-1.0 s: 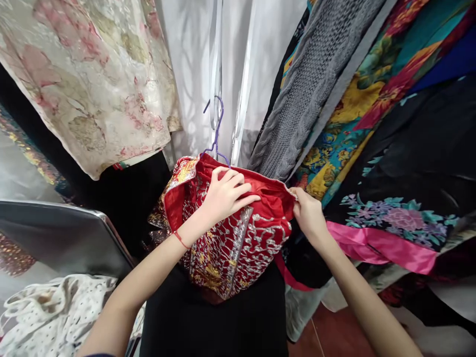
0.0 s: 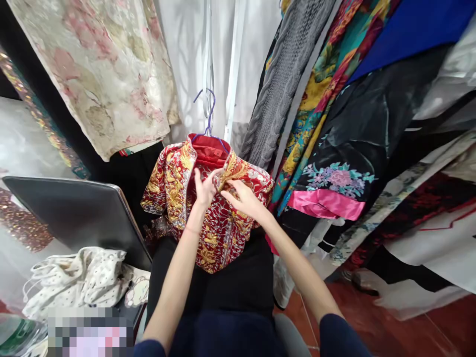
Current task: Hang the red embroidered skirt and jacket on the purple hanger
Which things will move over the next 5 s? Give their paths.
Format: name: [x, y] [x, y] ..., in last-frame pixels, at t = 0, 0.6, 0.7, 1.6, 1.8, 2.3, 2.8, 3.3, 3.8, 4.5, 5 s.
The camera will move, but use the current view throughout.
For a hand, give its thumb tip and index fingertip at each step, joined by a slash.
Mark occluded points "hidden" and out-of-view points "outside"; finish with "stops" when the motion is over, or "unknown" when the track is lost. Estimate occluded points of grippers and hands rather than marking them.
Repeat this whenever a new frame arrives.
red and gold embroidered jacket: [197, 188] [198, 186] [197, 186] [197, 190] [196, 190] [198, 187] [198, 188] [204, 195] stops
left hand: [214, 171]/[228, 173] [243, 226]/[239, 220] [242, 230]/[239, 221] [276, 256]/[272, 256] [256, 258]/[260, 250] [229, 248]/[234, 247] [229, 232]/[231, 225] [182, 215]/[185, 216] [171, 189]/[156, 191] [210, 194]/[209, 202] [150, 176]/[152, 175]
right hand: [224, 192]/[223, 187] [230, 171]/[241, 168] [229, 170]/[239, 168] [228, 171]/[236, 169] [230, 171]/[237, 169] [230, 170]/[237, 168] [229, 171]/[236, 168] [241, 146]/[242, 159] [217, 170]/[229, 157] [194, 162]/[199, 165] [200, 166]/[199, 163]

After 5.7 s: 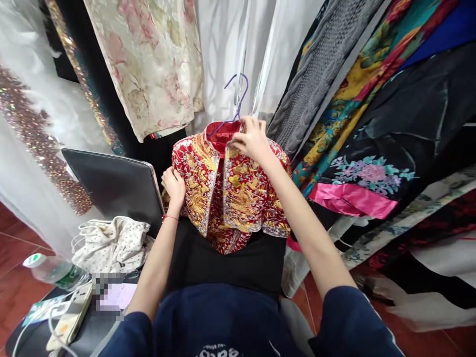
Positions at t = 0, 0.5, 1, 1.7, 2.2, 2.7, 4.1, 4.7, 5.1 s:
red and gold embroidered jacket: [227, 181] [228, 180] [230, 178] [228, 179] [230, 174] stops
left hand: [177, 171]/[177, 170] [216, 143]/[215, 148] [230, 148]/[226, 150] [205, 215]/[205, 215] [218, 228]/[221, 229] [222, 231]/[222, 231] [227, 228]/[225, 230] [231, 230]/[229, 234] [229, 226]/[225, 223]
right hand: [235, 138]/[235, 139] [236, 142]/[234, 142] [240, 140]/[236, 140] [231, 222]/[229, 222] [227, 231]/[229, 228] [226, 233]/[227, 232] [227, 232]/[229, 227] stops

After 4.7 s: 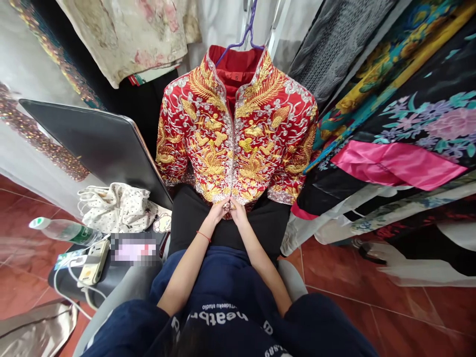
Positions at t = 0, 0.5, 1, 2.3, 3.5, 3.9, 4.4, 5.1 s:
left hand: [231, 197]/[229, 200] [229, 193]/[225, 190] [230, 194]/[225, 193] [224, 196]/[219, 194] [227, 169]/[223, 169] [200, 103]/[192, 94] [185, 63]/[185, 73] [198, 90]/[183, 96]
right hand: [230, 198]/[232, 194] [228, 198]/[229, 194] [228, 196]/[225, 205] [228, 166]/[227, 168] [226, 106]/[225, 115] [224, 106]/[238, 116] [293, 83]/[290, 98] [290, 93]/[296, 93]

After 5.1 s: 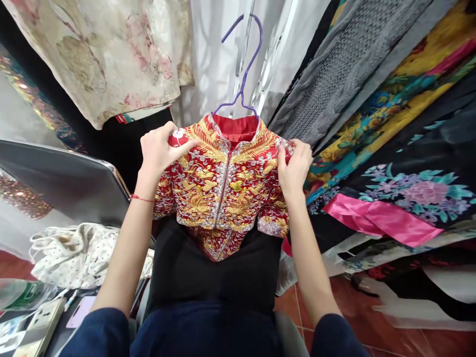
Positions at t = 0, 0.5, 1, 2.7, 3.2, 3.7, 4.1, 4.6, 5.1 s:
red and gold embroidered jacket: [225, 178] [221, 179] [221, 176] [226, 176] [236, 181] [275, 203] [297, 224] [275, 260] [235, 264]
left hand: [193, 137]/[177, 141] [188, 133]/[175, 148] [205, 161]/[189, 147] [182, 166]/[181, 168] [176, 124]/[151, 105] [170, 130]/[162, 128] [179, 147]/[146, 130] [178, 158]/[147, 144] [213, 238]/[211, 226]
right hand: [284, 146]/[288, 143] [228, 153]/[231, 165] [224, 179]/[225, 187] [251, 157]/[257, 152] [255, 142]/[261, 146] [309, 161]/[300, 170] [360, 189]/[348, 212] [337, 224]/[314, 242] [236, 254]/[225, 244]

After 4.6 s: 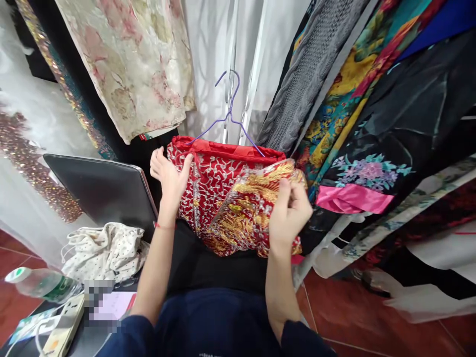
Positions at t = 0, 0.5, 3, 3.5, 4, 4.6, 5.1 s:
red and gold embroidered jacket: [257, 213] [234, 233] [146, 160] [80, 184] [98, 181] [93, 181] [93, 181]
left hand: [190, 159]/[168, 152] [217, 218]/[215, 210] unknown
right hand: [287, 182]/[281, 200] [233, 219]/[225, 214] [156, 154]/[155, 139] [93, 205]/[94, 206] [128, 217]/[118, 215] [181, 187]/[179, 186] [215, 176]/[215, 177]

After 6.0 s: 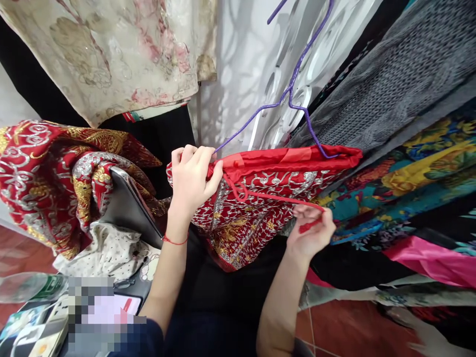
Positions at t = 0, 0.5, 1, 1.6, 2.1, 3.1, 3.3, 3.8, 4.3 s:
red embroidered skirt: [257, 203] [262, 202] [249, 202] [252, 204] [250, 202] [247, 207] [249, 207] [247, 223] [258, 247]
left hand: [222, 163]/[224, 159] [211, 186]/[219, 153] [212, 177]/[217, 153] [217, 152]/[213, 165] [218, 152]/[215, 165] [177, 138]/[184, 135] [156, 137]/[165, 135] [176, 164]/[171, 158] [213, 225]/[225, 220]
right hand: [331, 212]/[313, 219] [223, 190]/[224, 194] [263, 194]/[264, 206] [217, 177]/[216, 185] [209, 206]/[211, 218] [333, 180]/[332, 175] [341, 187]/[342, 186] [329, 220]/[329, 221] [339, 280]/[332, 272]

